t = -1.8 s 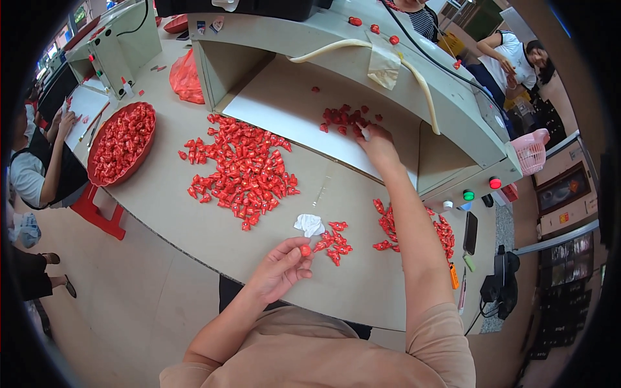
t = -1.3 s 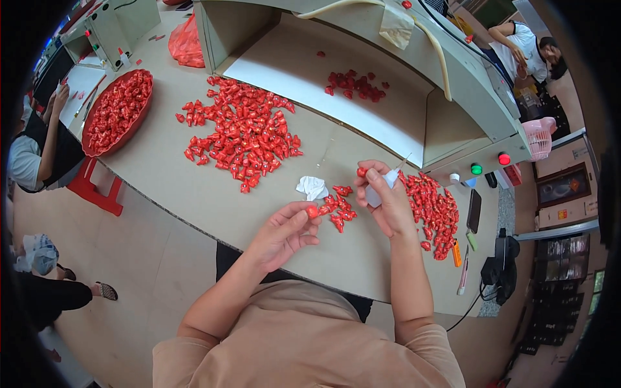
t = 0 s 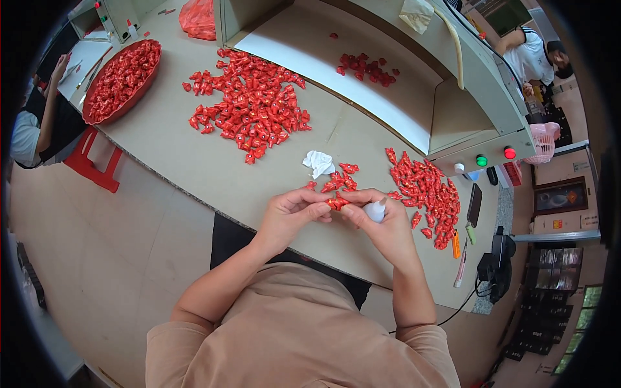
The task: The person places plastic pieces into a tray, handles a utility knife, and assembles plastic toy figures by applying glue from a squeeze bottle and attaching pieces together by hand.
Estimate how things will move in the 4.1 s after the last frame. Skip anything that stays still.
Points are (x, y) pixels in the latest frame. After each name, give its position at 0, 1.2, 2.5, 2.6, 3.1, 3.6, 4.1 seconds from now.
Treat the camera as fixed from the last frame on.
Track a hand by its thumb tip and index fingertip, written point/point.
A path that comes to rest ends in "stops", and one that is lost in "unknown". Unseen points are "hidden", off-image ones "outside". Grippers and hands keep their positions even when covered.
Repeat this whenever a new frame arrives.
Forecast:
white glue squeeze bottle: (375, 210) (374, 210) (374, 213) (374, 216) (374, 235) (418, 229) (397, 201)
red plastic toy body: (333, 204) (336, 214) (336, 215) (337, 216) (340, 219) (393, 211) hidden
small red plastic toy cap piece: (342, 202) (342, 215) (342, 215) (342, 217) (346, 219) (398, 215) hidden
left hand: (321, 205)/(327, 198) (331, 218)/(333, 210) (331, 219)/(334, 211) (332, 219)/(334, 212) (332, 224)/(339, 214) (279, 151)/(280, 140) (313, 183)/(316, 169)
right hand: (347, 208)/(345, 199) (348, 212)/(346, 210) (348, 214)/(346, 212) (348, 216)/(347, 214) (348, 227)/(355, 218) (405, 219)/(411, 212) (380, 207)/(390, 182)

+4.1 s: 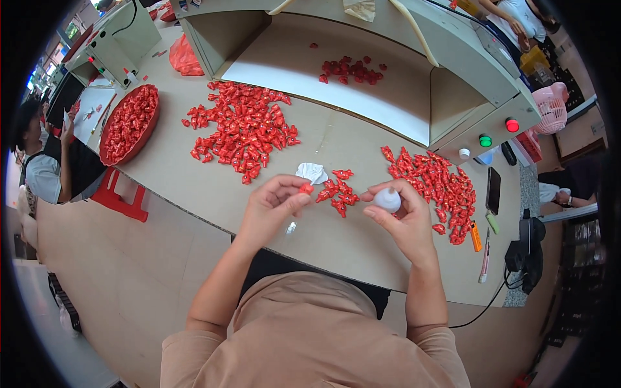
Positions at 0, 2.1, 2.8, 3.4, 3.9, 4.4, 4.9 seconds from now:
white glue squeeze bottle: (387, 200) (358, 212) (359, 214) (360, 213) (380, 149) (351, 81) (379, 153)
red plastic toy body: (306, 189) (309, 208) (309, 208) (309, 202) (285, 190) (297, 196) (306, 192)
left hand: (303, 194)/(305, 180) (298, 206)/(309, 203) (299, 207)/(309, 198) (298, 207)/(304, 193) (276, 194)/(287, 185) (283, 196)/(297, 188) (293, 197)/(304, 188)
right hand: (369, 209)/(377, 181) (338, 221)/(358, 204) (339, 222)/(360, 205) (339, 221)/(359, 205) (370, 153)/(378, 147) (343, 82)/(346, 73) (355, 146)/(349, 141)

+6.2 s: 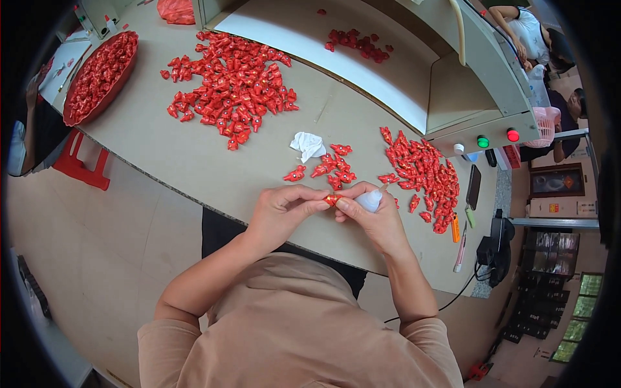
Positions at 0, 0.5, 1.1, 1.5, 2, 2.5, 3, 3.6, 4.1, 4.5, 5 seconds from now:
white glue squeeze bottle: (369, 201) (352, 210) (350, 207) (350, 207) (347, 204) (350, 206) (352, 205) (366, 200) (367, 208) (367, 206) (427, 201)
red plastic toy body: (330, 200) (314, 207) (314, 203) (316, 202) (315, 200) (316, 202) (318, 202) (326, 196) (328, 202) (331, 200) hidden
small red plastic toy cap piece: (337, 200) (320, 208) (318, 204) (320, 205) (320, 202) (321, 203) (322, 204) (334, 196) (336, 204) (340, 201) hidden
left hand: (322, 204)/(326, 197) (307, 211)/(309, 203) (303, 206)/(303, 200) (307, 209)/(308, 203) (309, 207)/(309, 202) (306, 207)/(307, 200) (306, 209)/(308, 202) (319, 201)/(320, 190) (315, 201)/(314, 202) (319, 200)/(321, 198) (265, 131)/(259, 119)
right hand: (342, 201)/(342, 198) (333, 209)/(327, 205) (332, 207)/(327, 204) (331, 207)/(326, 205) (331, 205)/(327, 202) (331, 206)/(326, 204) (334, 205)/(328, 203) (345, 198)/(338, 195) (344, 206)/(335, 195) (346, 205)/(339, 193) (407, 188)/(412, 177)

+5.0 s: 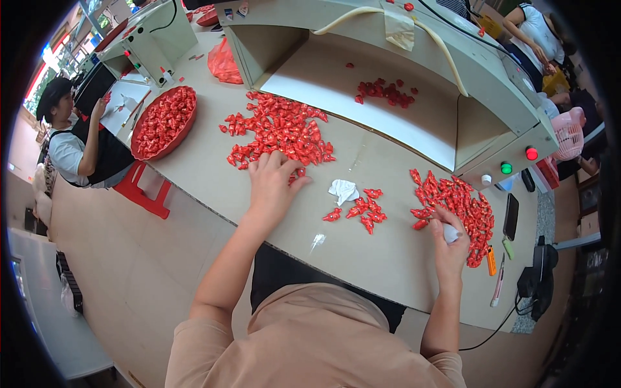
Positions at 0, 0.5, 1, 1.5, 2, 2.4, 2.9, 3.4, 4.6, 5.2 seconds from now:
white glue squeeze bottle: (450, 233) (408, 208) (387, 212) (378, 227) (375, 228) (377, 227) (378, 228) (378, 229) (413, 121) (412, 102)
red plastic toy body: hidden hidden (329, 217) (331, 221) (330, 221) (331, 222) (332, 220) (332, 217) (309, 196) (330, 197)
left hand: (304, 180)/(299, 170) (311, 180)/(308, 168) (318, 213)/(333, 210) (322, 212)/(335, 215) (321, 212)/(335, 217) (321, 213)/(335, 217) (322, 214)/(333, 214) (321, 216)/(328, 210) (299, 198)/(310, 192) (316, 200)/(328, 193)
right hand: (431, 222)/(436, 211) (392, 212)/(400, 195) (384, 218)/(389, 205) (364, 232)/(378, 220) (360, 231)/(374, 220) (361, 232)/(377, 219) (359, 233)/(379, 220) (360, 233)/(379, 221) (397, 122)/(398, 126) (399, 105)/(407, 88)

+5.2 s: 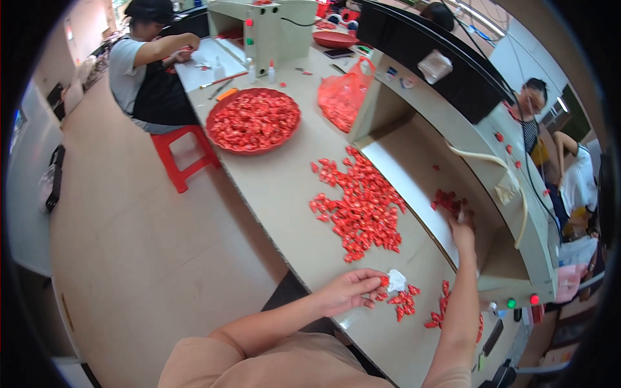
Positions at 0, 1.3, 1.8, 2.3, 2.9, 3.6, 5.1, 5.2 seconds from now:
white glue squeeze bottle: (461, 217) (419, 318) (416, 317) (412, 318) (410, 320) (402, 319) (411, 317) (409, 317)
red plastic toy body: (384, 281) (388, 307) (390, 309) (387, 311) (387, 313) (377, 311) (390, 308) (389, 307)
small red plastic toy cap piece: hidden (397, 309) (395, 311) (391, 313) (390, 314) (381, 311) (396, 309) (396, 309)
left hand: (373, 280)/(383, 277) (380, 306)/(386, 301) (382, 309)/(388, 305) (380, 312)/(385, 308) (380, 315)/(385, 309) (371, 313)/(374, 308) (383, 304)/(385, 302) (384, 303)/(386, 301)
right hand: (450, 215)/(462, 204) (404, 311)/(401, 305) (400, 312)/(398, 309) (395, 313)/(393, 313) (392, 315)/(391, 314) (389, 314)/(386, 314) (395, 314)/(396, 303) (393, 315)/(395, 305)

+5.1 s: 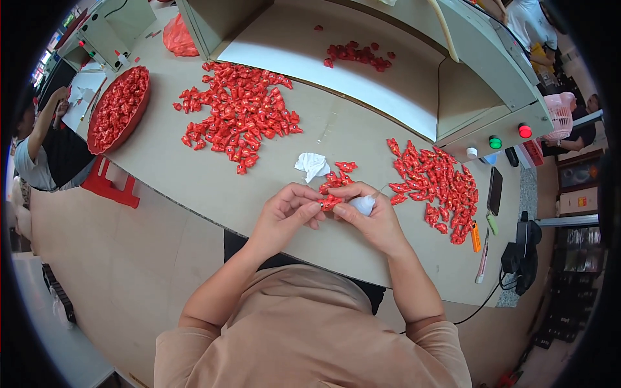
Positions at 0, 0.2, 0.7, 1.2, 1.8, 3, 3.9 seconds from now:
white glue squeeze bottle: (362, 205) (360, 206) (360, 212) (359, 213) (410, 185) (369, 204) (352, 210)
red plastic toy body: (327, 203) (326, 203) (326, 209) (325, 209) (389, 170) hidden hidden
small red plastic toy cap piece: (336, 201) (336, 201) (333, 209) (332, 209) (397, 172) hidden hidden
left hand: (313, 202)/(318, 197) (313, 200)/(319, 196) (315, 209)/(319, 206) (315, 210)/(319, 207) (284, 143)/(286, 134) (292, 193)/(303, 194) (291, 194)/(304, 196)
right hand: (337, 208)/(333, 193) (336, 210)/(333, 196) (333, 216)/(335, 206) (331, 216)/(334, 205) (396, 176)/(402, 168) (357, 212)/(369, 195) (331, 221)/(354, 202)

